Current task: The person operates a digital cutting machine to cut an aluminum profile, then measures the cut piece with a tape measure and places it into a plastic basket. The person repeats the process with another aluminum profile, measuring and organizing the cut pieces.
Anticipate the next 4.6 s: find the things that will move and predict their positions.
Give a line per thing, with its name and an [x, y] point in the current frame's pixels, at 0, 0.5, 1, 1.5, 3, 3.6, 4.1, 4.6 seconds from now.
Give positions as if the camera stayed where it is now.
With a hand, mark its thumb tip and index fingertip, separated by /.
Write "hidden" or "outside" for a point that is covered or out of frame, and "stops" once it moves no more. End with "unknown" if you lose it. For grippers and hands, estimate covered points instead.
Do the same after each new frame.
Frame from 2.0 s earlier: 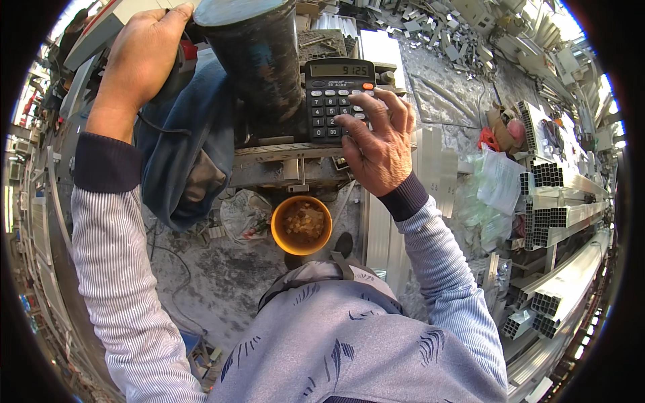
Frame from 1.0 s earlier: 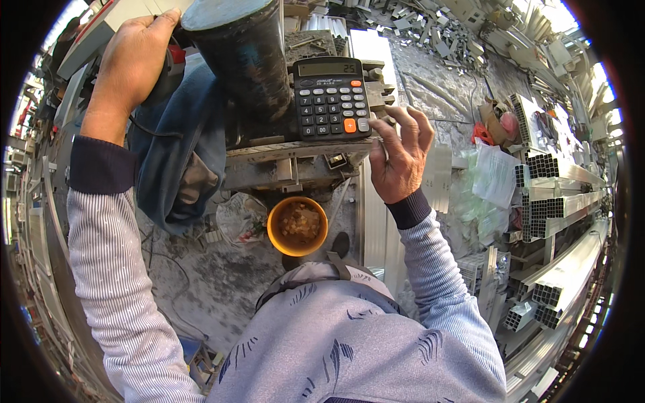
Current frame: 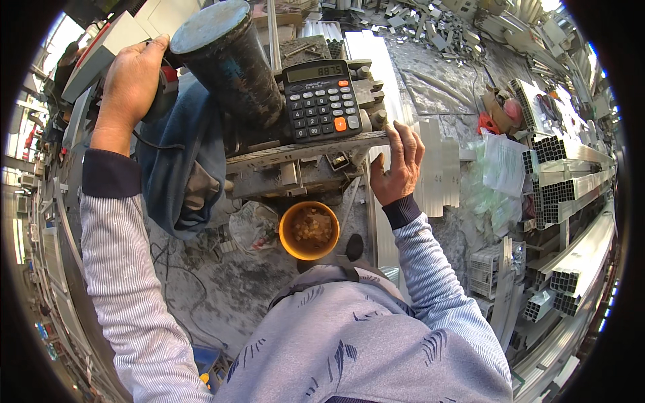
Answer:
left hand: [163, 34]/[162, 57] [165, 31]/[164, 52] [168, 31]/[167, 49] [167, 30]/[167, 48] [168, 36]/[171, 39] [163, 34]/[174, 40] [167, 33]/[174, 38] [161, 31]/[170, 42]

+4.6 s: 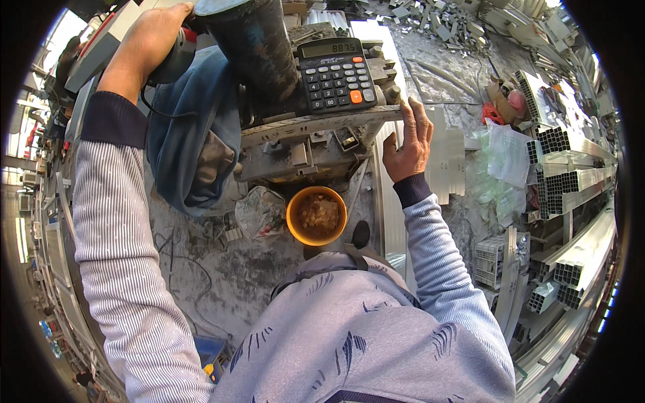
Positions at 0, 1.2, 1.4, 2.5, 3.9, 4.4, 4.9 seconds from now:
black and red tape measure: [179, 52] [164, 69] [163, 69] [167, 59] [188, 52] [189, 58] [197, 52]
short metal stop bar: [301, 157] [300, 173] [299, 177] [303, 168] [257, 164] [257, 164] [257, 156]
left hand: [177, 6]/[185, 19] [175, 10]/[179, 37] [171, 11]/[177, 39] [173, 8]/[176, 11] [179, 7]/[177, 8] [188, 5]/[183, 28] [193, 6]/[191, 26]
right hand: [398, 135]/[405, 100] [304, 162]/[293, 167] [305, 167]/[291, 169] [313, 190]/[302, 190] [251, 172]/[258, 169] [255, 178]/[268, 167] [301, 212]/[299, 208]

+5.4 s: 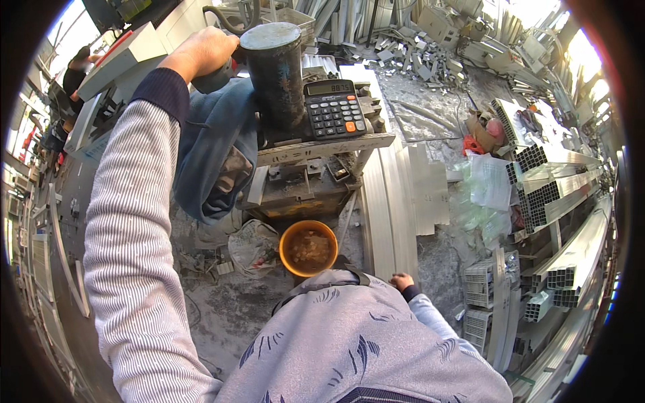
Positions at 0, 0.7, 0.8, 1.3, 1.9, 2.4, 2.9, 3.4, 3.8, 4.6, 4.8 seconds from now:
black and red tape measure: [216, 76] [222, 69] [222, 69] [221, 68] [223, 68] [223, 69] [210, 71] [188, 52] [163, 51] [146, 55] [196, 105]
left hand: [224, 48]/[226, 48] [228, 41]/[225, 44] [225, 49]/[224, 50] [227, 54]/[226, 52] [230, 53]/[227, 51] [227, 55]/[226, 52] [224, 38]/[224, 41] [208, 21]/[204, 34] [188, 21]/[189, 34] [171, 19]/[171, 30] outside/[198, 7]
right hand: [390, 287]/[389, 282] [402, 285]/[402, 279] [398, 289]/[399, 281] [395, 291]/[396, 284] [392, 290]/[393, 283] [388, 289]/[390, 283] [386, 287]/[387, 281] [370, 344]/[374, 338] [367, 352]/[369, 349] [376, 350]/[378, 347] [367, 356]/[369, 353]

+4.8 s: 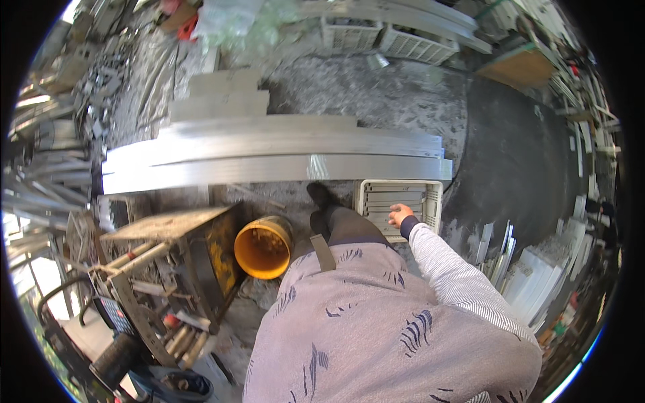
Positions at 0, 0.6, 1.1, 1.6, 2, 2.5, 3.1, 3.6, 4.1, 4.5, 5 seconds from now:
black and red tape measure: [148, 389] [244, 278] [275, 266] [293, 277] hidden hidden hidden [340, 224] [337, 224] [355, 233] [424, 193]
white plastic basket of cut aluminum pieces: [399, 209] [399, 209] [399, 209] [399, 209] [399, 209] [399, 209] [399, 209] [399, 209] [417, 195] [443, 197] [537, 200]
left hand: outside/[106, 402] [219, 249]/[245, 250] [273, 249]/[280, 253] [295, 262]/[295, 267] [327, 285]/[320, 284] [341, 262]/[333, 263] [335, 203]/[330, 199] [345, 209]/[339, 207] [338, 219]/[340, 214] [359, 222]/[358, 221] [434, 186]/[433, 184]
right hand: [390, 216]/[389, 209] [398, 269]/[400, 263] [417, 301]/[421, 295] [437, 312]/[440, 305] [449, 269]/[450, 261] [469, 277]/[471, 272] [448, 270]/[448, 266] [437, 214]/[443, 208] [425, 207]/[426, 210] [444, 219]/[443, 218] [495, 239]/[497, 238]

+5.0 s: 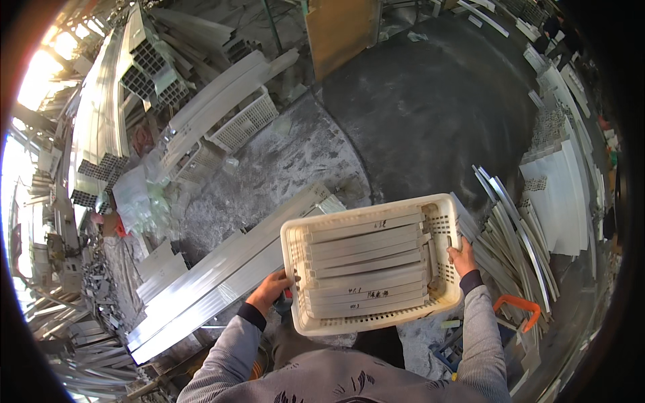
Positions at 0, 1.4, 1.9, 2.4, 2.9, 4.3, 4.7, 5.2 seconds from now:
black and red tape measure: [284, 298] [309, 148] [303, 149] [329, 119] [290, 129] [313, 177] [297, 169] [266, 184]
white plastic basket of cut aluminum pieces: [371, 264] [430, 132] [425, 134] [432, 110] [367, 88] [357, 98] [349, 102] [313, 123]
left hand: [291, 283]/[298, 274] [321, 129]/[327, 131] [312, 129]/[316, 131] [338, 104]/[342, 109] [299, 112]/[299, 119] [304, 154]/[300, 160] [293, 150]/[290, 154] [261, 166]/[259, 171]
right hand: [450, 249]/[458, 238] [484, 140]/[486, 135] [467, 131]/[470, 126] [484, 127]/[486, 126] [438, 86]/[435, 86] [399, 64]/[396, 67] [398, 75]/[397, 77] [369, 92]/[367, 96]

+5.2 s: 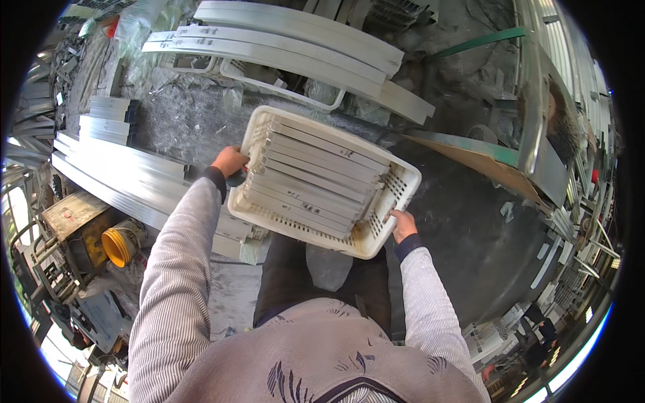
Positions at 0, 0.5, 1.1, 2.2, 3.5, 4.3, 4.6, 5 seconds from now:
black and red tape measure: [237, 175] [236, 150] [266, 203] [327, 321] [353, 354] [314, 356] hidden hidden
white plastic basket of cut aluminum pieces: [322, 181] [309, 156] [311, 145] stops
left hand: [249, 159]/[246, 155] [244, 136]/[243, 136] [263, 186]/[264, 180] [322, 313]/[321, 310] [345, 349]/[346, 345] [303, 344]/[307, 344] [307, 349]/[307, 353] [309, 347]/[310, 351]
right hand: [392, 210]/[388, 207] [369, 181]/[368, 180] [397, 216]/[397, 207] [425, 178]/[418, 167] [380, 243]/[375, 229] [274, 232]/[274, 226] [273, 220]/[275, 220] [263, 225]/[267, 222]

